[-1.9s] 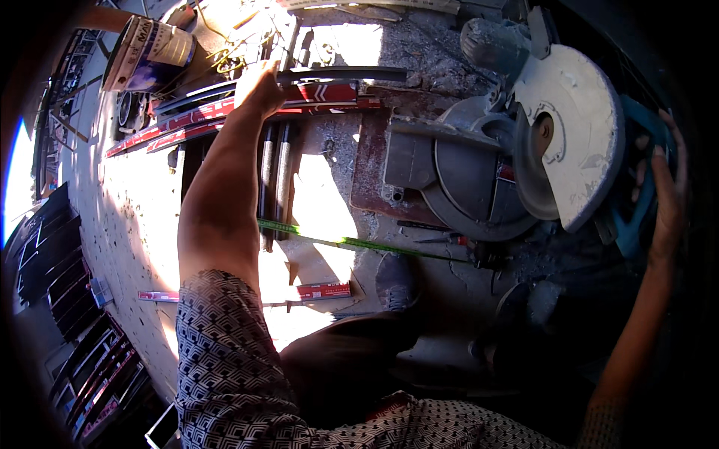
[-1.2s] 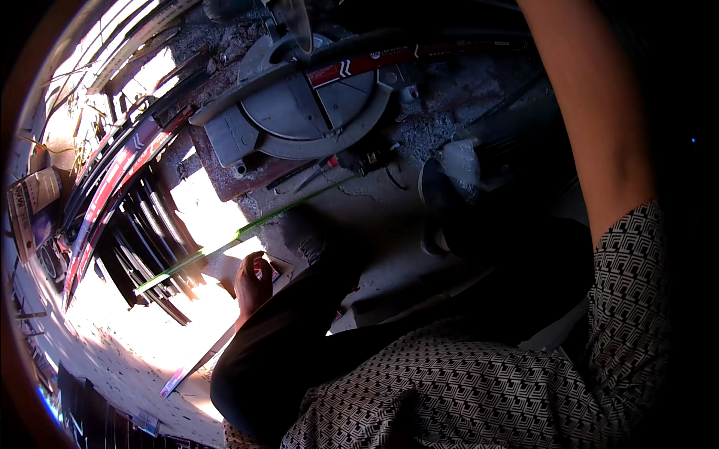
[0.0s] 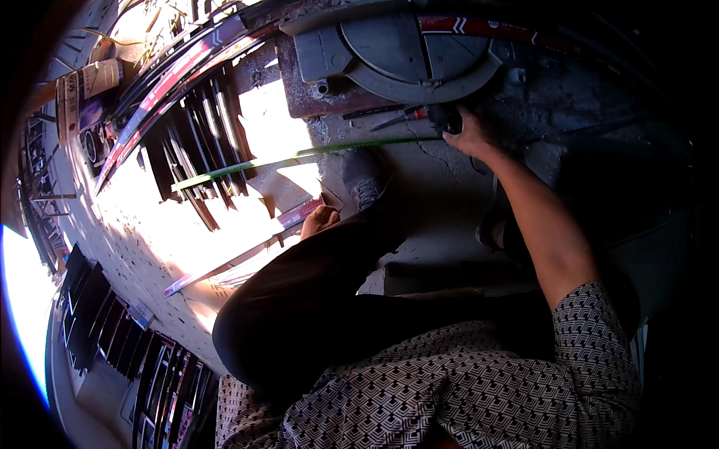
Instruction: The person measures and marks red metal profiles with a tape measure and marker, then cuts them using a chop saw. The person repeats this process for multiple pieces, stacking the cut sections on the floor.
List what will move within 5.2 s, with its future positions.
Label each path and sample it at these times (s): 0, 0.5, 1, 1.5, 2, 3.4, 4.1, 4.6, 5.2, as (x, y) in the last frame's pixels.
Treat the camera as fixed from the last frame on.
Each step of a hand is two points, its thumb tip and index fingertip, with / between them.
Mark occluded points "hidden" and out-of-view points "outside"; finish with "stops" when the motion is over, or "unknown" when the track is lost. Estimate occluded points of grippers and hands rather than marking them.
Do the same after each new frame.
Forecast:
tape measure with green blade: (445, 118) (461, 165) (467, 193) (469, 193) (456, 191) (457, 184) stops
short red metal profile: (247, 245) (247, 245) (247, 245) (247, 245) (247, 245) (250, 266) (243, 274) stops
left hand: (340, 213)/(337, 216) (344, 183)/(349, 185) (326, 166)/(342, 167) (306, 166)/(324, 165) (346, 169)/(365, 172) (299, 224)/(300, 231) (288, 259)/(291, 266) (220, 245)/(228, 252) (275, 215)/(280, 229)
right hand: (446, 134)/(455, 105) (457, 168)/(467, 151) (470, 196)/(468, 176) (472, 194)/(473, 180) (456, 193)/(458, 178) (457, 185)/(459, 169) stops

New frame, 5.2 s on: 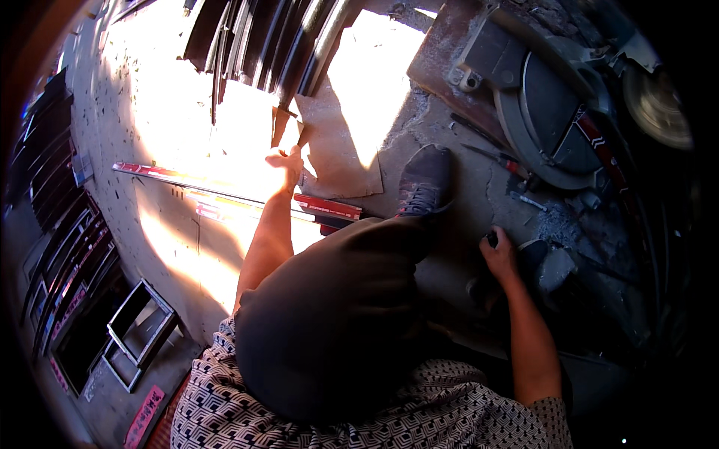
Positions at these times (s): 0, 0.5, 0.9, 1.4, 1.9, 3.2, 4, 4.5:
tape measure with green blade: (492, 239) (493, 239) (498, 242) (484, 255) (484, 245) hidden (482, 259) (482, 259)
brown cardboard sheet: (337, 146) (358, 144) (371, 169) (330, 36) (267, 3) (592, 173) (586, 328) (579, 320)
left hand: (296, 145)/(292, 162) (337, 156)/(320, 166) (319, 136)/(327, 137) (241, 27)/(258, 23) (231, 27)/(234, 26) (297, 90)/(294, 74) (576, 253)/(586, 223) (594, 250)/(592, 225)
right hand: (484, 237)/(491, 227) (486, 237)/(493, 227) (489, 240)/(497, 231) (475, 254)/(481, 247) (475, 244)/(483, 239) (559, 260)/(579, 251) (633, 285)/(630, 277) (625, 260)/(624, 254)

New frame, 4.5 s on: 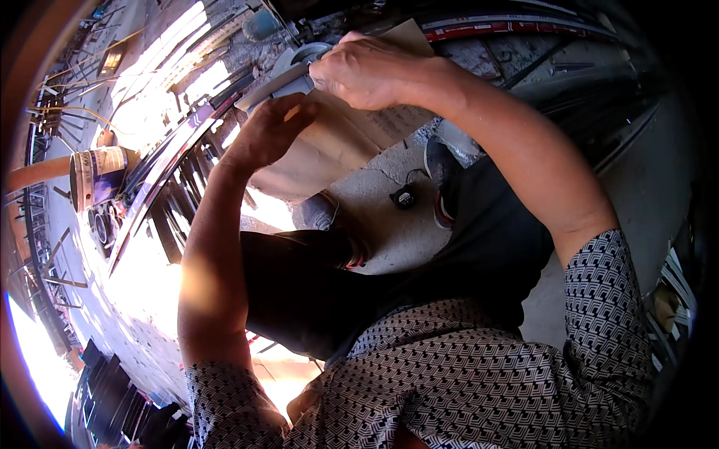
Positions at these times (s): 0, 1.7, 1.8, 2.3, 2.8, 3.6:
brown cardboard sheet: (331, 135) (247, 157) (259, 151) (250, 155) (286, 146) (327, 158)
torn cardboard piece with writing: hidden (476, 74) (515, 88) (575, 86) (692, 221) hidden
left hand: (314, 113)/(315, 109) (213, 107)/(221, 109) (229, 99)/(235, 102) (218, 105)/(226, 109) (251, 84)/(255, 100) (259, 74)/(291, 86)
right hand: (331, 83)/(333, 81) (419, 26)/(421, 30) (441, 29)/(446, 30) (554, 87)/(556, 88) (548, 49)/(544, 44) (344, 93)/(344, 98)

